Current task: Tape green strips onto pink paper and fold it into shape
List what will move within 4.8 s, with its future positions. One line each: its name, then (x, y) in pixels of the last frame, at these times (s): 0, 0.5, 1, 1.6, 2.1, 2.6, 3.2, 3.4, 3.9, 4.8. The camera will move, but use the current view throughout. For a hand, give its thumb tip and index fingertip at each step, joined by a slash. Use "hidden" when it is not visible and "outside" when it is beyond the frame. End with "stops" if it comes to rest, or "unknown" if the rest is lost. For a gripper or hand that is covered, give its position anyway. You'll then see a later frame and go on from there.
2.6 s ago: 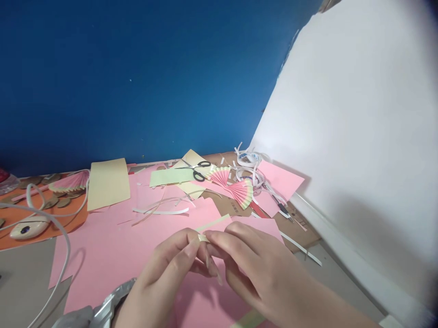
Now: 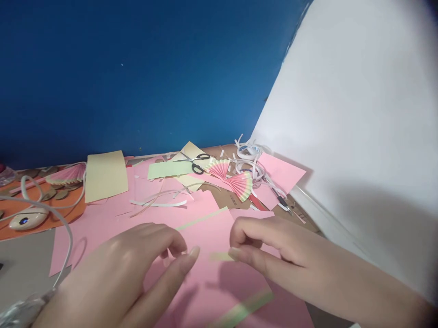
narrow pale yellow paper strip: (222, 256) (210, 292) (178, 257) (179, 250) stops
left hand: (185, 262)/(183, 256) (195, 321)/(207, 301) (186, 323)/(195, 303) (178, 321)/(183, 299) (179, 324)/(177, 287) (172, 323)/(172, 285) outside/(178, 269) outside/(178, 269) outside/(178, 269) outside/(165, 270)
right hand: (238, 248)/(253, 271) (214, 282)/(225, 295) (172, 258)/(184, 269) (175, 253)/(184, 260) (177, 251)/(186, 259) (176, 250)/(187, 258) (178, 249)/(188, 256) (178, 253)/(187, 260) (177, 253)/(189, 256) (176, 252)/(189, 255)

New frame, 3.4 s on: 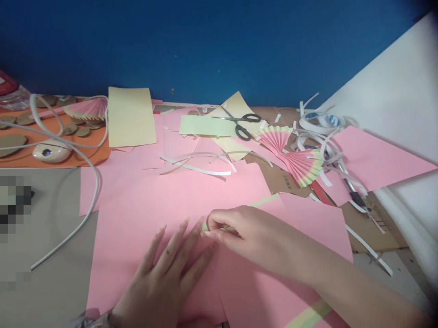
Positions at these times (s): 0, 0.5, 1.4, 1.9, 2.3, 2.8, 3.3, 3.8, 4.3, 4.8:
left hand: (212, 314)/(215, 244) (210, 311)/(215, 244) (210, 313)/(198, 240) (210, 317)/(204, 240) (212, 324)/(202, 240) (212, 326)/(207, 239) (213, 322)/(208, 239) (212, 321)/(206, 240) (212, 319)/(207, 239) (210, 312)/(206, 241)

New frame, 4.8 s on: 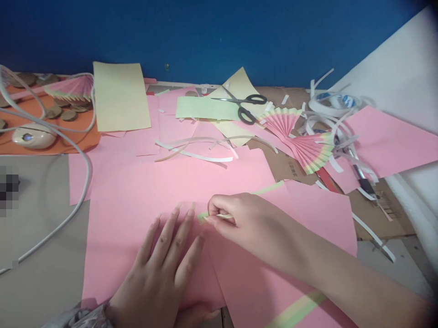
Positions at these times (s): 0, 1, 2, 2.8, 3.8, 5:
narrow pale yellow paper strip: (225, 217) (226, 217) (239, 208) stops
left hand: (209, 298)/(205, 230) (208, 285)/(206, 230) (211, 295)/(207, 226) (204, 290)/(204, 226) (210, 297)/(212, 227) (210, 300)/(208, 228)
right hand: (219, 215)/(228, 228) (219, 214)/(235, 226) (231, 209)/(253, 221) (244, 206)/(263, 218) (243, 209)/(260, 224) (241, 209)/(257, 223)

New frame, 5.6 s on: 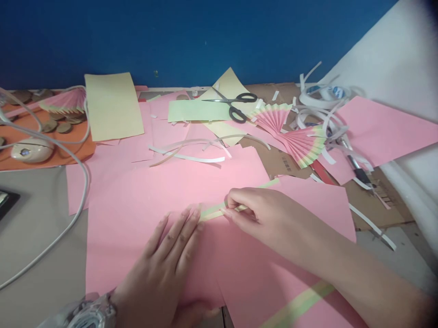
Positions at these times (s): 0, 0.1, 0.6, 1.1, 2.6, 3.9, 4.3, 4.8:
narrow pale yellow paper strip: (233, 210) (233, 210) (232, 209) (232, 207) (225, 208) (243, 204) (241, 199) (239, 200)
left hand: (210, 298)/(206, 226) (210, 298)/(207, 229) (209, 298)/(208, 226) (213, 279)/(210, 216) (219, 273)/(216, 214) (245, 273)/(227, 204) (243, 269)/(228, 206) (236, 263)/(229, 207)
right hand: (237, 208)/(251, 220) (237, 207)/(251, 219) (239, 207)/(253, 217) (238, 205)/(253, 214) (236, 207)/(244, 220) (254, 196)/(268, 210) (254, 193)/(274, 208) (253, 197)/(255, 207)

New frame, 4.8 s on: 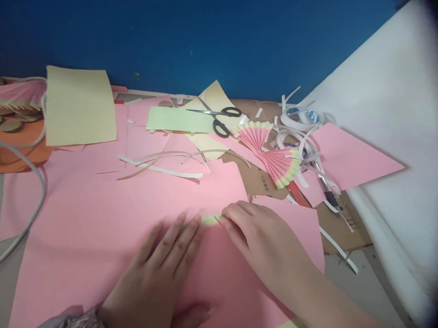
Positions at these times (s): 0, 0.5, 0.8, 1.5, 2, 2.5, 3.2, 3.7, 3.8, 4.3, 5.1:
narrow pale yellow paper strip: (216, 220) (212, 221) (212, 221) (192, 254) (190, 251) (195, 250) (204, 245) (203, 242) (203, 242) (205, 238) (207, 241)
pink sheet with green-striped edges: (226, 272) (224, 272) (224, 272) (210, 301) (212, 298) (211, 296) (209, 291) stops
left hand: (206, 297)/(204, 230) (205, 297)/(205, 231) (201, 291)/(206, 226) outside/(200, 254) outside/(189, 262) outside/(202, 257) outside/(200, 255) outside/(198, 251) outside/(197, 253) (200, 320)/(203, 245) (202, 318)/(208, 245)
right hand: (229, 219)/(231, 230) (231, 221)/(234, 235) (232, 221)/(236, 236) (210, 248)/(214, 262) (206, 246)/(216, 263) (205, 246)/(220, 265) (215, 240)/(230, 252) (224, 237)/(232, 251) (223, 236)/(231, 250) (224, 236)/(232, 252) (224, 232)/(237, 253)

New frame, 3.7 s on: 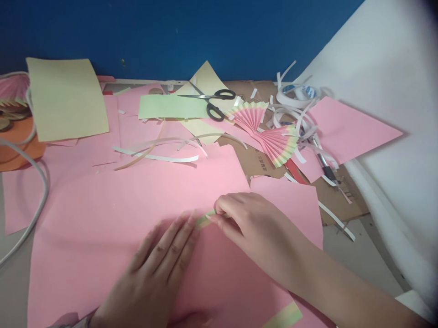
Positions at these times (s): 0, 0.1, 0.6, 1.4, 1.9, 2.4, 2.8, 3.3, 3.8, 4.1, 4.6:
narrow pale yellow paper strip: (204, 222) (204, 223) (205, 219) (207, 221) (206, 223) (210, 218) (216, 216) (215, 217) (219, 213) (217, 214) (216, 218)
left hand: (202, 307)/(199, 231) (202, 307)/(199, 233) (206, 291)/(204, 225) (207, 289)/(209, 224) (202, 288)/(202, 227) (218, 287)/(214, 221) (218, 296)/(210, 223) (214, 297)/(208, 224) (223, 290)/(218, 221) (226, 294)/(222, 218) (223, 301)/(219, 225)
right hand: (224, 216)/(232, 228) (223, 215)/(231, 227) (224, 215)/(232, 229) (223, 212)/(236, 229) (221, 214)/(234, 229) (223, 211)/(238, 228) (237, 209)/(257, 225) (239, 210)/(255, 225) (242, 216)/(253, 229) (241, 208)/(256, 226) (237, 215)/(251, 230)

